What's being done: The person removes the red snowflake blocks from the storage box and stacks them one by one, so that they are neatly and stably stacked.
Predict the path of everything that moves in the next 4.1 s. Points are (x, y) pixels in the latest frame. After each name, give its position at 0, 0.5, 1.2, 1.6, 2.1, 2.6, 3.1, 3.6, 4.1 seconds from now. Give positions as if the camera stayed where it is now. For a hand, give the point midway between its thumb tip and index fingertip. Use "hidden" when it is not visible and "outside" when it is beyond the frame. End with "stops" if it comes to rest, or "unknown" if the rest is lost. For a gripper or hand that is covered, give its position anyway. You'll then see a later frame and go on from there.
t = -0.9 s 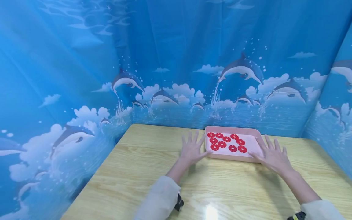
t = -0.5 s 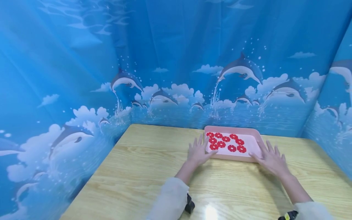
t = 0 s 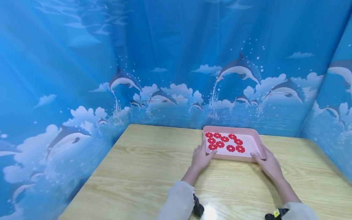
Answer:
pink plastic tray: (233, 144) (233, 144) (230, 147) (227, 149) (225, 152) (222, 156) (218, 160) (215, 164) (212, 166)
left hand: (210, 144) (209, 145) (205, 149) (202, 152) (198, 156) (194, 159) (189, 164) (185, 167) (183, 169)
right hand: (259, 149) (260, 151) (258, 155) (255, 158) (253, 161) (250, 165) (246, 170) unknown

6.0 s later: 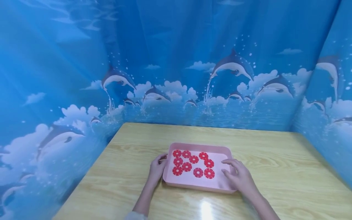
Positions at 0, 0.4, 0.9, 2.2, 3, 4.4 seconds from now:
red snowflake block: (209, 174) (209, 174) (209, 174) (209, 171) (217, 162) (247, 165)
right hand: (222, 167) (215, 171) (213, 174) (214, 174) (223, 166) (252, 169)

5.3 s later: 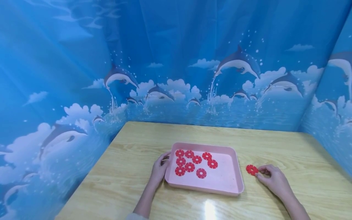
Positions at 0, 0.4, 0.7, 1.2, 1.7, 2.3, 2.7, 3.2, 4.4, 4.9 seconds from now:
red snowflake block: (212, 164) (212, 164) (212, 164) (212, 164) (212, 164) (212, 164) (212, 164) (213, 163) (214, 160) (229, 158)
right hand: (257, 173) (257, 173) (256, 173) (257, 171) (241, 163) (216, 160) (216, 163) (216, 164) (219, 162) (235, 161)

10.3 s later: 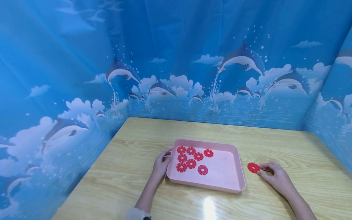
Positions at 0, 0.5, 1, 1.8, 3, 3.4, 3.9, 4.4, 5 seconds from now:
right hand: (258, 169) (259, 170) (258, 166) (208, 168) (204, 170) (203, 170) (203, 171) (203, 171) (208, 169)

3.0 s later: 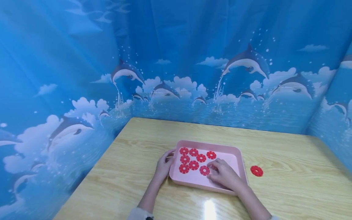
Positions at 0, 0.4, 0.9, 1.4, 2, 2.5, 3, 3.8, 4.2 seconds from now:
red snowflake block: (205, 170) (204, 170) (204, 171) (205, 171) (208, 168) (222, 164) (245, 162) (258, 166) (258, 169)
right hand: (206, 172) (206, 172) (206, 172) (206, 173) (210, 171) (225, 167) (248, 165) (262, 169) (262, 171)

